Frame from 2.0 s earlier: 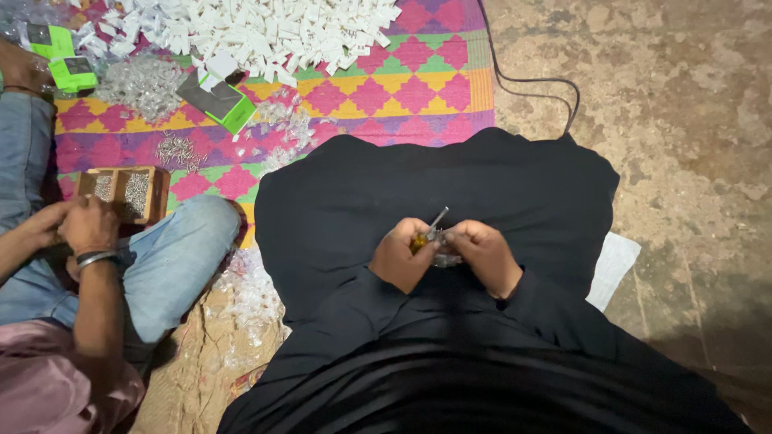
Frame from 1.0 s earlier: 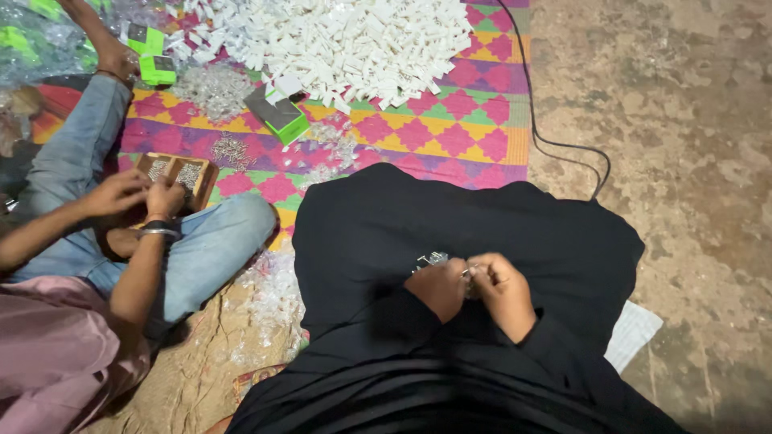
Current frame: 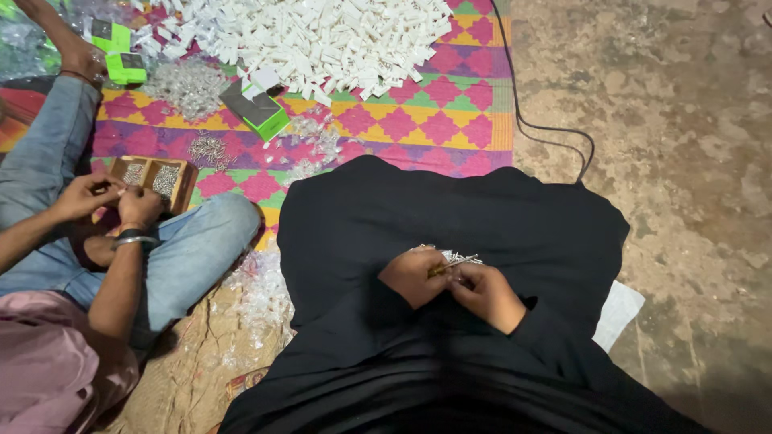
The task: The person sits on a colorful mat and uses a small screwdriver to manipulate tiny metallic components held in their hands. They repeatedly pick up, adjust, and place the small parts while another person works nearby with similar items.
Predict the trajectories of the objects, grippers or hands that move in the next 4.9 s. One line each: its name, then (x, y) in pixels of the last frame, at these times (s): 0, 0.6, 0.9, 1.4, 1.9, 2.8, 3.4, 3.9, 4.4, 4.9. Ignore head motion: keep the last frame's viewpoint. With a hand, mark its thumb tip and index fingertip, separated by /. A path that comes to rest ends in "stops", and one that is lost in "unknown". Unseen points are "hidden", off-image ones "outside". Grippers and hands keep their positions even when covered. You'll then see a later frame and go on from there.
small yellow-handled screwdriver: (444, 268) (442, 255) (437, 251) (440, 257) (294, 221) (372, 238) (426, 250) (440, 253) (439, 257) (442, 260)
left hand: (450, 275)/(440, 271) (439, 260)/(436, 257) (430, 255)/(429, 253) (437, 264)/(438, 257) (297, 229)/(289, 228) (410, 269)/(415, 265) (420, 256)/(419, 255) (446, 259)/(447, 259) (452, 270)/(447, 260) (445, 268)/(442, 264)
right hand: (453, 286)/(451, 285) (454, 276)/(454, 279) (457, 273)/(461, 277) (461, 268)/(458, 264) (446, 335)/(416, 316) (441, 343)/(413, 323) (440, 346)/(416, 327) (459, 266)/(456, 254) (468, 260)/(465, 260) (454, 271)/(452, 267)

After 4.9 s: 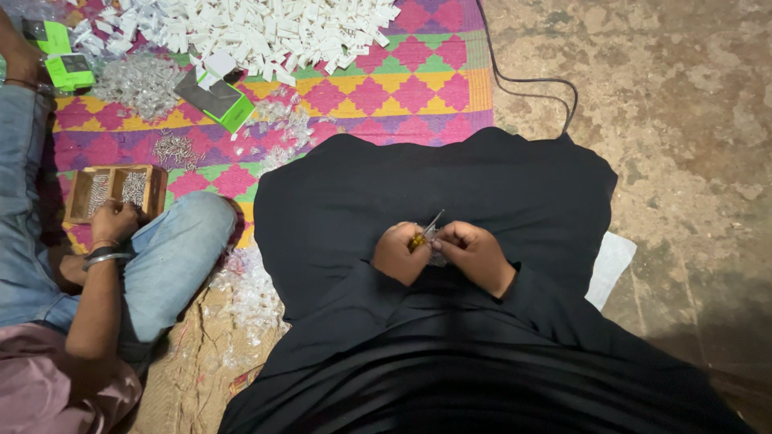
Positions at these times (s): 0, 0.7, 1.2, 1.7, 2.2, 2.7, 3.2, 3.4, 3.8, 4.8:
small yellow-handled screwdriver: (423, 235) (423, 236) (429, 239) (429, 241) (431, 238) (396, 214) (425, 235) (420, 229) (401, 225) (426, 248)
small clear component with metal fittings: (433, 237) (434, 238) (449, 225) (451, 224) (442, 233) (438, 237) (433, 241) (432, 238) hidden hidden
left hand: (427, 243)/(424, 239) (428, 246)/(422, 244) (430, 245)/(432, 233) (428, 247)/(433, 236) (432, 243)/(429, 239) (398, 219)/(398, 213) (428, 246)/(422, 244) (428, 241)/(425, 238) (402, 233)/(398, 230) (425, 250)/(420, 247)
right hand: (437, 245)/(434, 241) (437, 244)/(433, 243) (459, 219)/(452, 223) (450, 223)/(448, 226) (441, 233)/(434, 233) (428, 274)/(433, 273) (435, 259)/(435, 252) (440, 243)/(437, 246) (437, 251)/(441, 254) (437, 256)/(428, 253)

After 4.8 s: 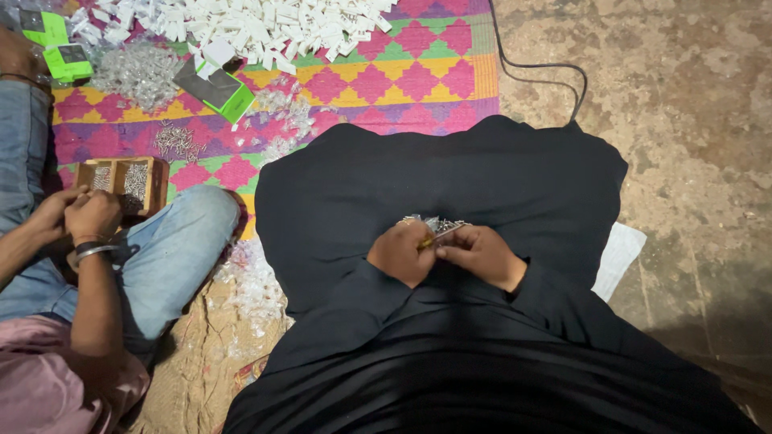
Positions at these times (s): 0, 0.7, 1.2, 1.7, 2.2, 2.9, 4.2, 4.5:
small yellow-handled screwdriver: (432, 241) (303, 190) (408, 222) (415, 218) (424, 222) (439, 236) (439, 229) (435, 225)
small clear component with metal fittings: hidden hidden hidden (425, 225) (436, 229) (443, 242) (446, 226) (440, 226)
left hand: (431, 243)/(426, 240) (297, 197)/(292, 197) (400, 231)/(398, 226) (424, 229)/(424, 229) (435, 232)/(437, 230) (437, 241)/(430, 240) (437, 239)/(435, 225) (429, 230)/(426, 223)
right hand: (443, 249)/(434, 245) (438, 286)/(416, 273) (439, 307)/(413, 295) (443, 247)/(438, 236) (449, 238)/(445, 231) (446, 245)/(442, 240) (445, 226)/(443, 212) (442, 235)/(442, 243)

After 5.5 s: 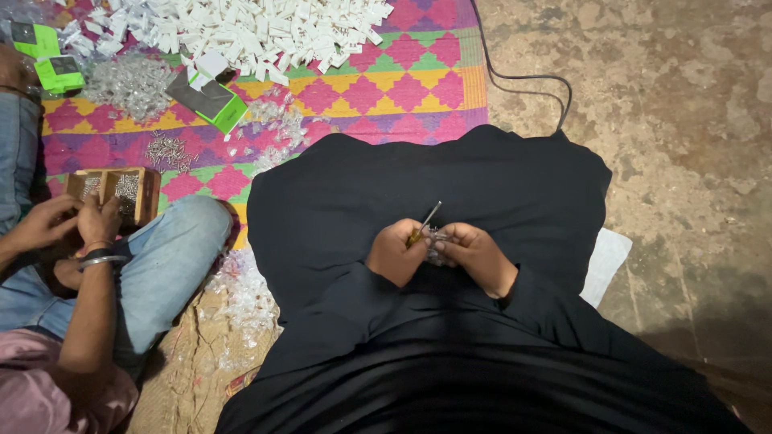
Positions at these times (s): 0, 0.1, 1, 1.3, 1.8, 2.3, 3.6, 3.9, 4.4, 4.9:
small yellow-handled screwdriver: (420, 230) (422, 231) (431, 238) (429, 236) (334, 196) (189, 206) (441, 233) (438, 235) (240, 196) (252, 199)
left hand: (427, 240)/(430, 236) (428, 240)/(431, 234) (432, 244)/(428, 236) (432, 242)/(429, 234) (346, 195)/(344, 186) (184, 199)/(170, 183) (438, 251)/(441, 232) (439, 246)/(432, 232) (245, 194)/(236, 194) (247, 191)/(250, 181)
right hand: (439, 242)/(435, 243) (439, 242)/(434, 245) (439, 247)/(436, 243) (444, 237)/(436, 237) (441, 225)/(430, 220) (441, 227)/(430, 229) (439, 236)/(424, 199) (444, 231)/(424, 201) (428, 251)/(405, 232) (430, 157)/(419, 148)

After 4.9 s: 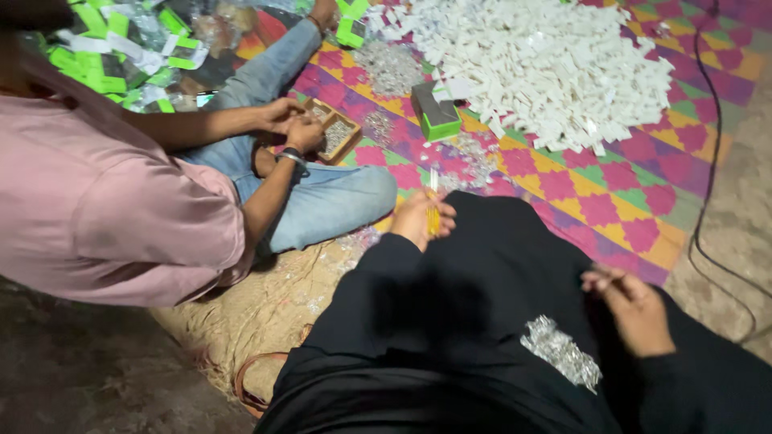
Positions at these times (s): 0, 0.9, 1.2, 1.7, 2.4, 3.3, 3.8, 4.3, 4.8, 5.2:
small yellow-handled screwdriver: (433, 207) (464, 204) (462, 205) (459, 207) (452, 207) (462, 234) (520, 259) (546, 317) (547, 314) (532, 316)
left hand: (436, 199)/(441, 194) (461, 215)/(469, 205) (461, 214)/(469, 206) (458, 216)/(466, 207) (451, 215)/(459, 205) (477, 242)/(473, 233) (519, 267)/(518, 258) (544, 324)/(540, 321) (558, 340)/(548, 330) (544, 333)/(545, 331)
right hand: (601, 284)/(594, 269) (534, 260)/(529, 237) (538, 262)/(539, 251) (538, 267)/(541, 260) (539, 267)/(559, 268) (619, 322)/(628, 302) (665, 339)/(674, 344) (565, 380)/(570, 367) (471, 396)/(473, 386) (569, 345)/(571, 343)

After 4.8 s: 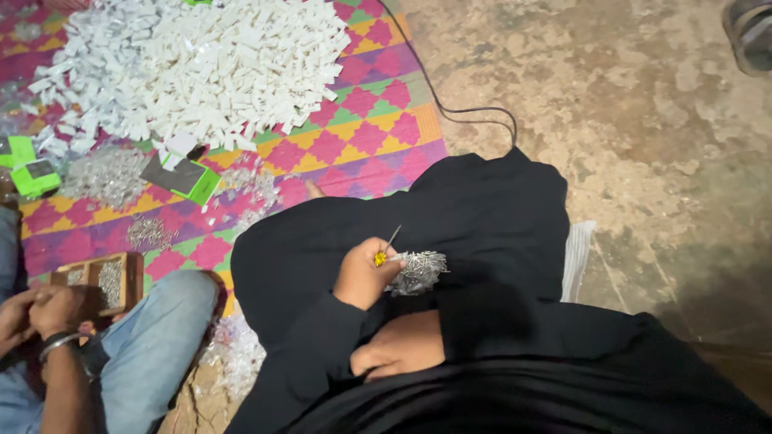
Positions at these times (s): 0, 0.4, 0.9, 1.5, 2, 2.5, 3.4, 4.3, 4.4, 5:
small yellow-handled screwdriver: (384, 252) (382, 258) (393, 262) (409, 276) (398, 271) (412, 267) (407, 263) (399, 261) (403, 265) (380, 251)
small clear component with metal fittings: hidden (399, 258) (409, 254) (418, 250) (425, 246) (430, 245) (416, 259) (411, 261) (414, 265) hidden
left hand: (405, 262)/(394, 261) (399, 261)/(399, 260) (409, 266)/(409, 267) (412, 276)/(409, 274) (408, 272)/(403, 255) (411, 272)/(416, 264) (405, 266)/(399, 264) (411, 269)/(407, 264) (411, 272)/(409, 266) (378, 255)/(378, 254)
right hand: (383, 369)/(381, 358) (409, 261)/(410, 257) (417, 262)/(418, 263) (419, 276)/(416, 272) (432, 247)/(428, 246) (435, 244)/(432, 246) (421, 269)/(422, 272) (421, 274)/(419, 275) (424, 268)/(420, 272) (421, 280)/(430, 283)

